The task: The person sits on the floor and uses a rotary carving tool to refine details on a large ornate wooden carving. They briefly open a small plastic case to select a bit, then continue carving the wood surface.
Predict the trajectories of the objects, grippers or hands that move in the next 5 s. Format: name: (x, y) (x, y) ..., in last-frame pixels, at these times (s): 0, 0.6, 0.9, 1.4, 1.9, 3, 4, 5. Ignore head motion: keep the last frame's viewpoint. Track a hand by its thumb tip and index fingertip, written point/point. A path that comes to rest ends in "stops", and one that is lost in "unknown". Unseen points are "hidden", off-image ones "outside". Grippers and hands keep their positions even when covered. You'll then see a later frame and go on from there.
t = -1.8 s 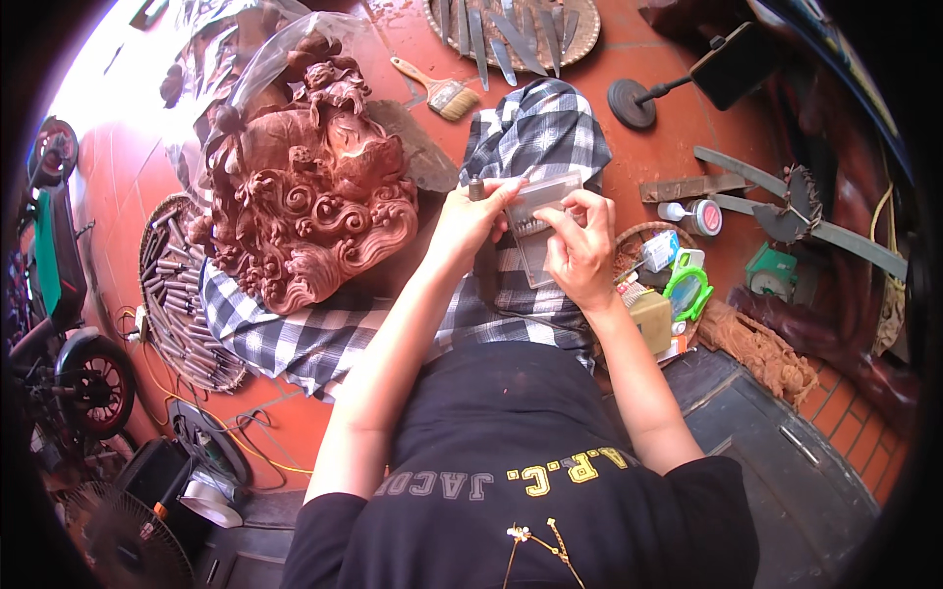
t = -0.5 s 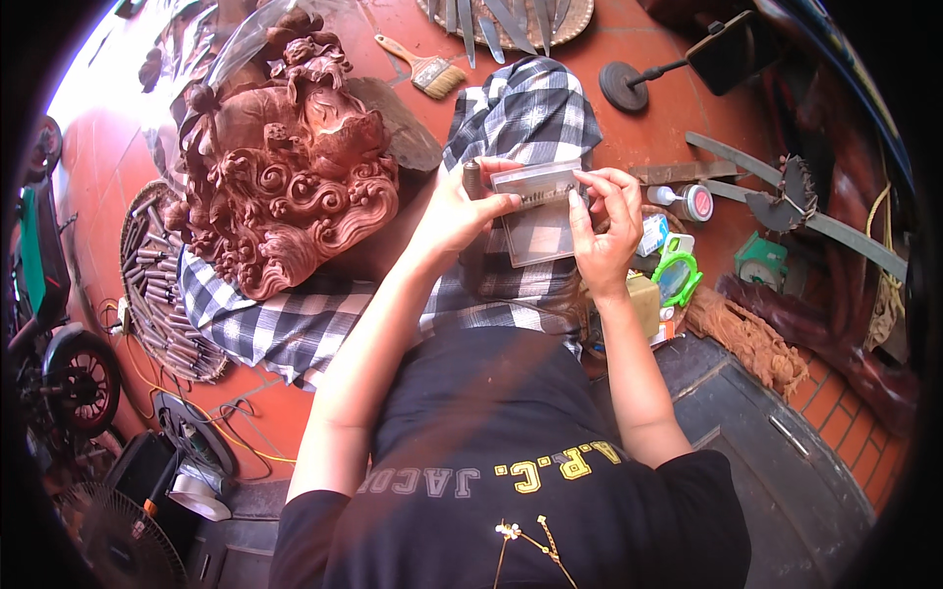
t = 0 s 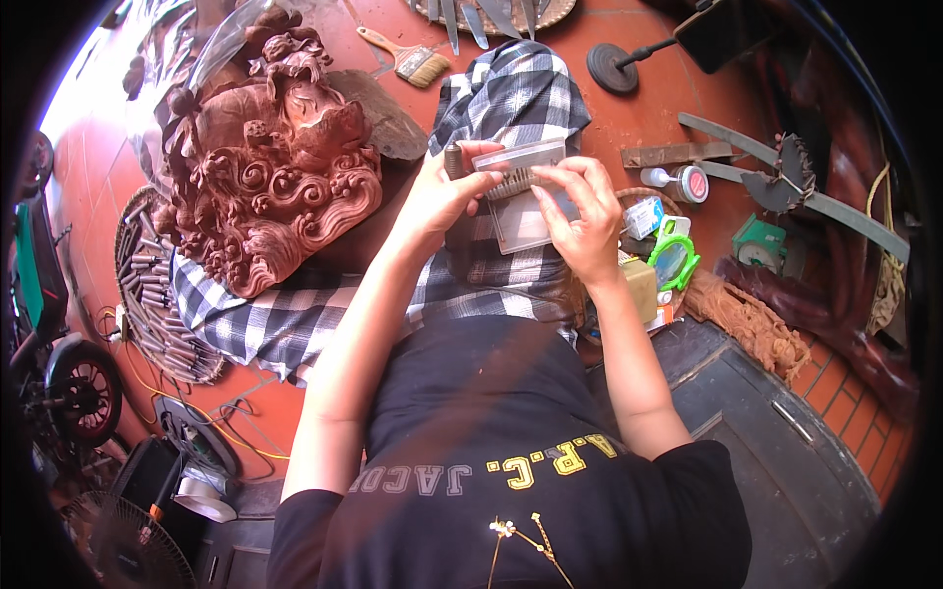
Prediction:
clear plastic bit case: (525, 196) (519, 207) (518, 208) (535, 194) (531, 189) (525, 188) (542, 203) (626, 308)
olive rotary carving tool: (455, 184) (472, 185) (472, 184) (465, 171) (453, 169) (459, 169) (468, 170) (437, 217)
left hand: (502, 178)/(499, 152) (522, 199)/(514, 160) (522, 199)/(512, 159) (508, 161)/(497, 147) (498, 181)/(488, 146) (499, 179)/(486, 150) (514, 177)/(505, 157) (476, 167)/(462, 145)
right hand: (544, 193)/(545, 174) (536, 193)/(543, 187) (537, 194)/(543, 187) (578, 188)/(580, 168) (583, 184)/(574, 176) (543, 207)/(531, 192) (578, 178)/(568, 183) (642, 287)/(637, 288)

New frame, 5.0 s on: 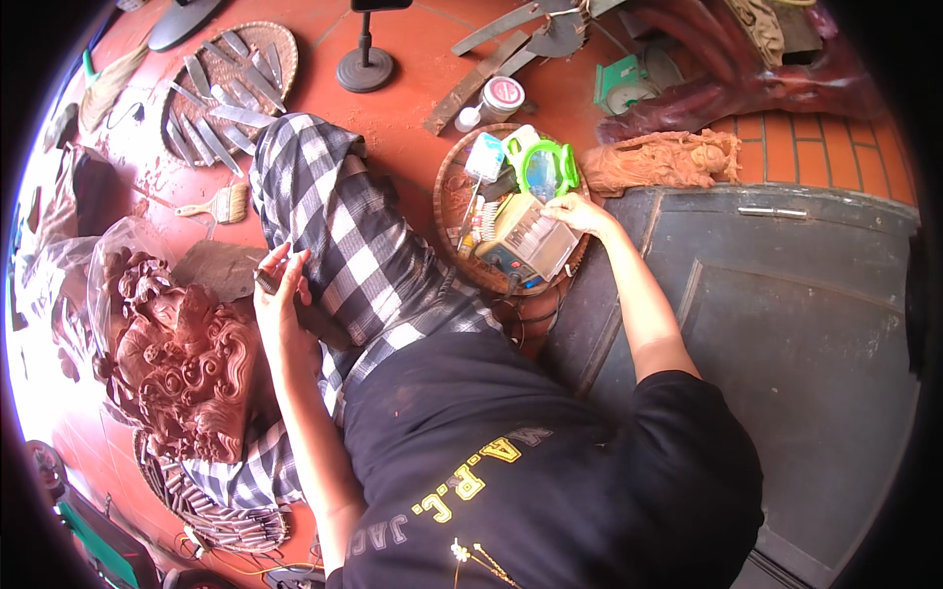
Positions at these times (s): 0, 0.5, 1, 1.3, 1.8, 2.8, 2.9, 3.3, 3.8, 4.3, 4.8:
left hand: (296, 258)/(284, 246) (290, 266)/(278, 253) (285, 270)/(278, 260) (284, 273)/(276, 263) (282, 275)/(274, 266) stops
right hand: (539, 212)/(539, 216) (552, 236)/(557, 220) (536, 246)/(557, 225) (537, 245)/(558, 227) (548, 245)/(549, 235) (548, 238)/(549, 232) (546, 237)/(549, 232) (550, 238)/(551, 234) (559, 246)/(563, 235) (551, 250)/(565, 268) (560, 233)/(560, 251)

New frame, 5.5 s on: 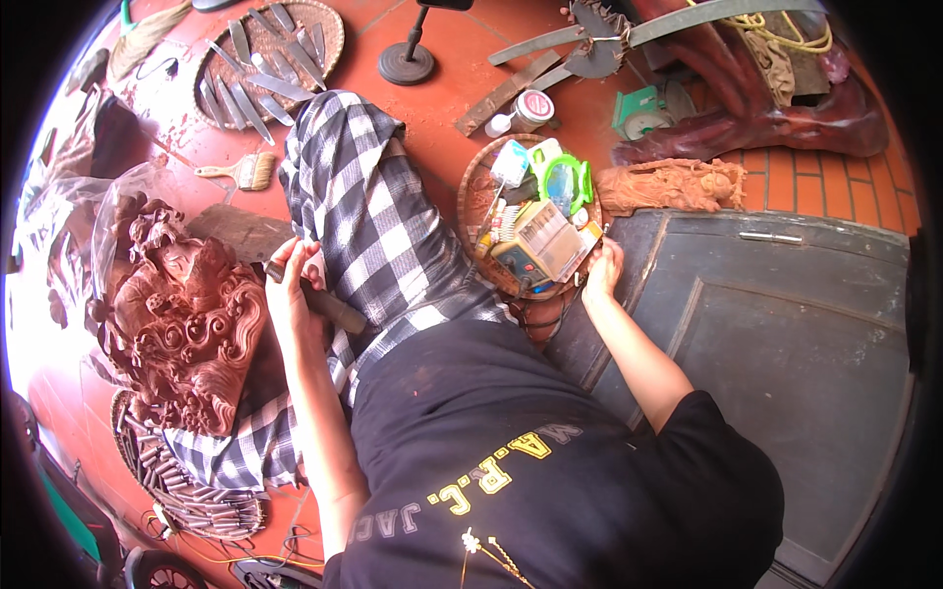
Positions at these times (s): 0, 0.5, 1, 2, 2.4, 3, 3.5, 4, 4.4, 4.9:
olive rotary carving tool: (318, 302) (298, 388) (341, 343) (326, 302) (352, 317) (352, 325) (323, 335) stops
thin metal carving bit: hidden (311, 264) (328, 305) (259, 315) (279, 298) (279, 317) (245, 325) (239, 312) (239, 305) (256, 289)
left hand: (296, 245)/(294, 239) (193, 323)/(251, 341) (256, 301)/(294, 325) (288, 327)/(290, 326) (256, 306)/(258, 284) (250, 313)/(252, 299) (229, 316)/(239, 317) (222, 305)/(230, 298) (225, 302)/(231, 294) (236, 313)/(272, 280)
right hand: (597, 242)/(597, 238) (329, 252)/(315, 260) (332, 324)/(338, 336) (346, 342)/(312, 325) (363, 356)/(334, 335) (352, 366)/(331, 347) (334, 373)/(328, 357) (332, 368)/(333, 363) (336, 368)/(331, 362) (343, 370)/(340, 375)

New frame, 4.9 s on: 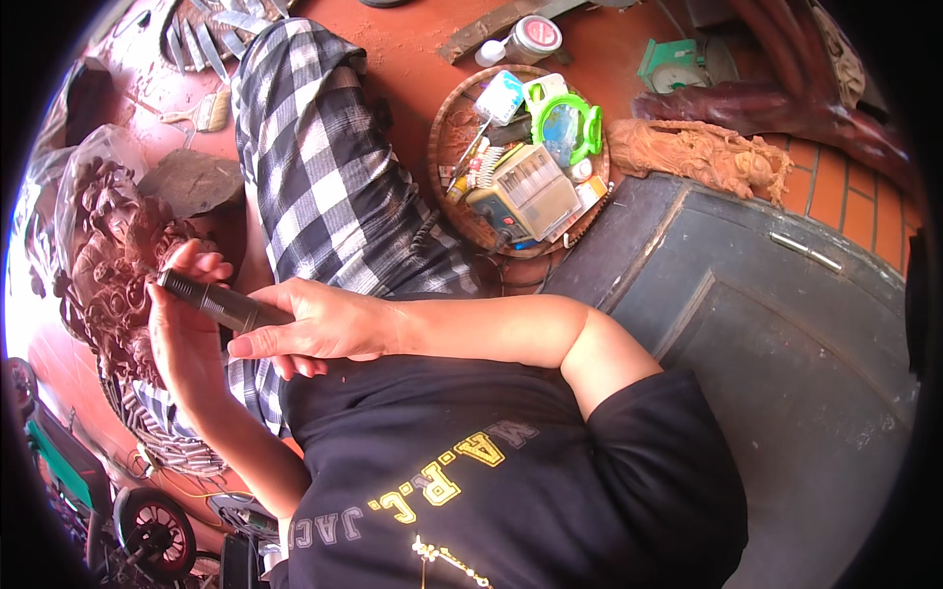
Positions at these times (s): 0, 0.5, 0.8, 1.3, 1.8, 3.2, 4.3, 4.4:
olive rotary carving tool: (236, 309) (245, 303) (249, 306) (261, 287) (248, 287) (226, 312) (267, 294) (269, 290)
thin metal carving bit: (152, 274) (175, 255) (187, 260) (206, 253) (192, 248) (153, 301) (176, 254) (178, 251)
left hand: (149, 292)/(189, 247) (169, 295)/(190, 256) (173, 296)/(193, 259) (272, 268)/(262, 319) (255, 274)/(254, 283) (183, 315)/(192, 285) (193, 278)/(221, 249) (196, 276)/(224, 248)
right hand: (234, 359)/(247, 355) (265, 356)/(277, 343) (279, 353)/(287, 344) (289, 326)/(284, 299) (275, 340)/(282, 337) (250, 348)/(255, 314) (507, 228)/(555, 160) (507, 228)/(554, 160)

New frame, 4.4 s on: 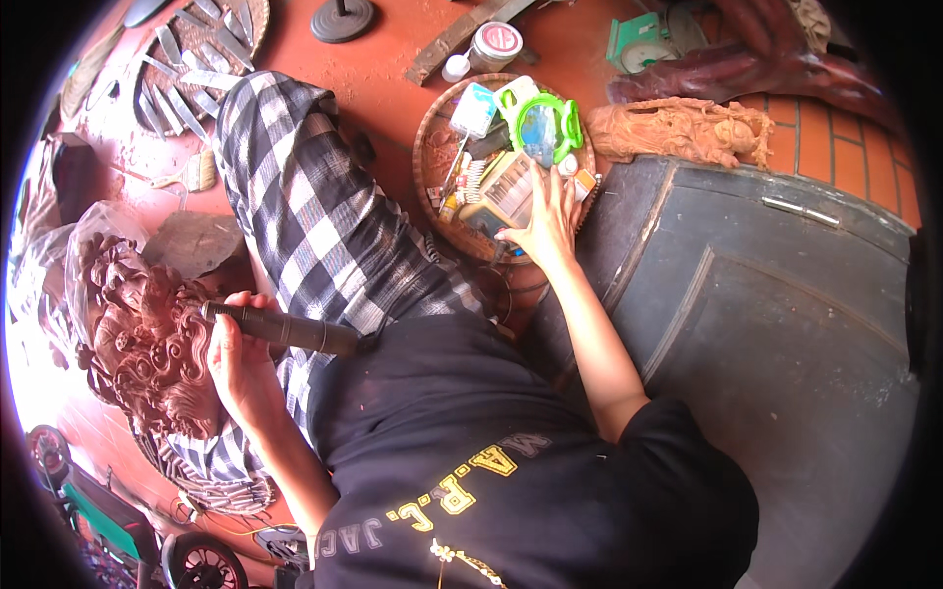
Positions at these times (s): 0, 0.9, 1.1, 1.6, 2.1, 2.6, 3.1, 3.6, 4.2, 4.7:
olive rotary carving tool: (286, 328) (264, 335) (272, 335) (272, 336) (273, 338) (270, 340) (266, 345) (271, 357) (243, 383) (223, 398)
thin metal carving bit: (196, 305) (175, 335) (186, 333) (187, 334) (187, 335) (182, 340) (174, 343) (181, 352) (190, 364) (193, 375)
left hand: (216, 325)/(238, 296) (203, 345)/(216, 312) (208, 343)/(223, 311) unknown
right hand: (506, 233)/(540, 160) (508, 226)/(553, 156) (508, 224)/(556, 157) (502, 216)/(557, 157) (512, 225)/(548, 153) (511, 222)/(547, 151) (511, 224)/(549, 152) (394, 239)/(387, 172) (257, 402)/(205, 371) (225, 383)/(190, 380)

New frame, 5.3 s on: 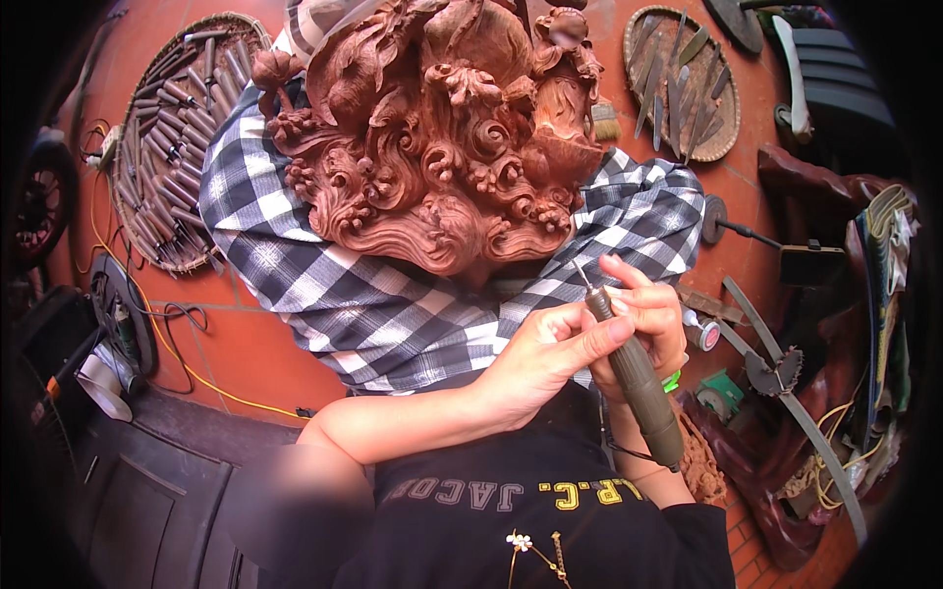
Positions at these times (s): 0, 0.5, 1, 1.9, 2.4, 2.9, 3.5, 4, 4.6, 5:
olive rotary carving tool: (635, 375) (601, 348) (582, 338) (621, 321) (638, 297) (640, 292) (659, 254) (649, 256) (647, 264) (650, 278)
thin metal carving bit: (581, 274) (560, 236) (541, 227) (546, 236) (554, 229) (550, 229) (551, 230) stops
left hand: (619, 323)/(627, 352) (588, 284)/(603, 283) (557, 262)/(581, 266) (566, 283)/(596, 279) (583, 268)/(587, 284) (577, 265)/(582, 282) (580, 250)/(615, 250) (570, 255)/(600, 261) (571, 256)/(590, 267) (578, 265)/(613, 261)
right hand: (579, 320)/(614, 305) (559, 271)/(584, 265) (540, 260)/(565, 255) (556, 257)/(577, 250) (562, 249)/(590, 244) (561, 251)/(587, 245) (563, 232)/(594, 235) (559, 242)/(593, 242) (560, 244)/(591, 243) (568, 244)/(593, 245)

